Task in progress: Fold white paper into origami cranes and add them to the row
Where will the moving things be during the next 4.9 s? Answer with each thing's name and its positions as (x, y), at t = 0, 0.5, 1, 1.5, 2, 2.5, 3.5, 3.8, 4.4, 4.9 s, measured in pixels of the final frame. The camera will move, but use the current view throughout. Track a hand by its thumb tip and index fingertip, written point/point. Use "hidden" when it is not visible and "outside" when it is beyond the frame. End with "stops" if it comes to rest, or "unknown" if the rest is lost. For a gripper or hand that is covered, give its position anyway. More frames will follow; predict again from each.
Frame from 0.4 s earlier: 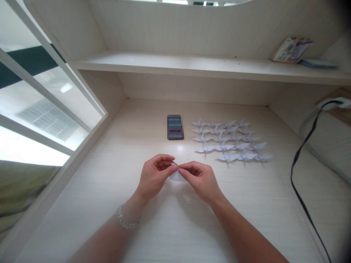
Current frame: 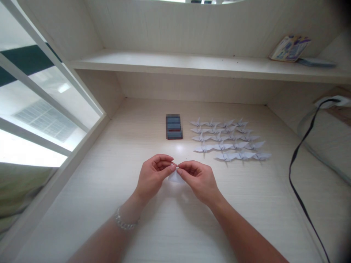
left hand: (176, 167)/(172, 160) (176, 168)/(172, 160) (176, 168)/(171, 163) (176, 167)/(174, 158) (175, 167)/(171, 161) (176, 168)/(173, 161) (173, 164)/(169, 158) (171, 161)/(166, 157) (171, 160)/(165, 155) (173, 163)/(168, 157)

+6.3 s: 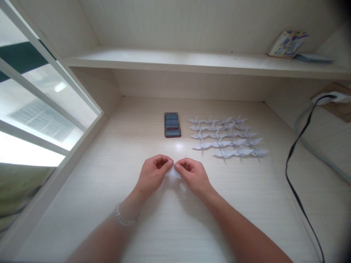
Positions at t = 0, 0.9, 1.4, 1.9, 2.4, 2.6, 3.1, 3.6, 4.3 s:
partly folded white paper: (173, 172) (160, 163) (172, 169) (171, 171) (172, 171) (171, 171) (174, 175) (174, 173) (175, 166)
left hand: (174, 163)/(174, 164) (163, 155)/(162, 159) (177, 166)/(175, 167) (171, 159)/(174, 165) (174, 161)/(174, 165) (172, 160)/(172, 163) (177, 163)/(176, 167) (175, 162)/(174, 164) (171, 159)/(172, 162)
right hand: (176, 166)/(175, 169) (180, 173)/(180, 176) (177, 167)/(177, 172) (177, 168)/(178, 174) (178, 167)/(178, 173) (178, 168)/(178, 173) (178, 170)/(180, 173) (178, 167)/(178, 170) (181, 162)/(181, 166)

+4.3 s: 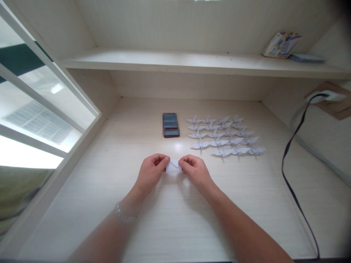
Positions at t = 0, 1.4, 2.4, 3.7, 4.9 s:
left hand: (170, 159)/(171, 162) (169, 169)/(170, 173) (176, 165)/(178, 162) (176, 168)/(176, 166) (174, 170)/(178, 170)
right hand: (180, 161)/(179, 165) (187, 162)/(188, 167) (180, 162)/(181, 159) (180, 168)/(179, 165) (182, 166)/(179, 163)

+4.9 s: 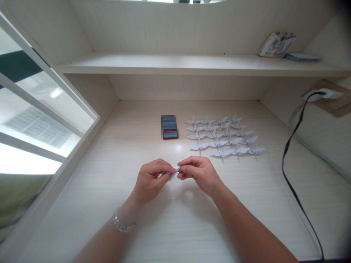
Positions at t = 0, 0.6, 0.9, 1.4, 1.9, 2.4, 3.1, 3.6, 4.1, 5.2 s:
partly folded white paper: (174, 174) (175, 176) (175, 175) (174, 173) (173, 172) (173, 169) (172, 169) (172, 167) (171, 167) (172, 172)
left hand: (173, 173)/(177, 173) (177, 175)/(179, 175) (176, 172)/(176, 172) (172, 169)/(178, 166) (173, 168)/(171, 163) (177, 172)/(172, 162) (174, 168)/(170, 162) (173, 167)/(167, 160) (170, 165)/(164, 159) (175, 171)/(170, 163)
right hand: (181, 169)/(178, 165) (179, 169)/(177, 170) (178, 168)/(178, 168) (180, 167)/(179, 166) (178, 169)/(176, 168) (178, 167)/(176, 165) (177, 166)/(176, 165) (178, 167)/(177, 165) (180, 167)/(180, 172) (177, 169)/(177, 173)

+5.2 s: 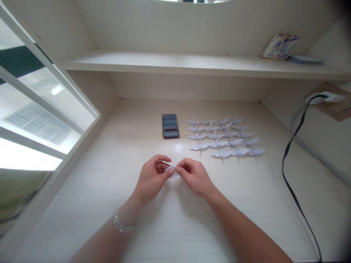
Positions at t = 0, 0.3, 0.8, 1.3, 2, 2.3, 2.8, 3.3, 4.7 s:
left hand: (175, 170)/(171, 162) (176, 172)/(172, 163) (178, 174)/(175, 165) (177, 169)/(173, 163) (175, 167)/(175, 169) (175, 166)/(174, 167) (174, 167)/(174, 167) (174, 167)/(174, 167) (171, 167)/(170, 169)

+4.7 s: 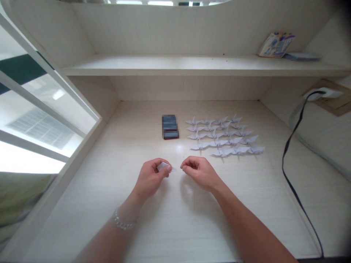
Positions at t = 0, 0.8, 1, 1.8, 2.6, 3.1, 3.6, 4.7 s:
partly folded white paper: (169, 168) (169, 170) (169, 169) (174, 168) (184, 169) (178, 180) (192, 162) (175, 165)
left hand: (171, 166)/(170, 168) (174, 169)/(176, 171) (172, 167)/(172, 169) (176, 166)/(176, 167) (174, 175)/(177, 178) (178, 172)/(181, 176) (176, 176)/(178, 178) (174, 164)/(174, 164)
right hand: (184, 168)/(180, 170) (179, 170)/(177, 174) (183, 171)/(181, 173) (180, 162)/(179, 164) (188, 159)/(189, 163) (180, 170)/(179, 172) (195, 154)/(196, 159) (181, 160)/(180, 161)

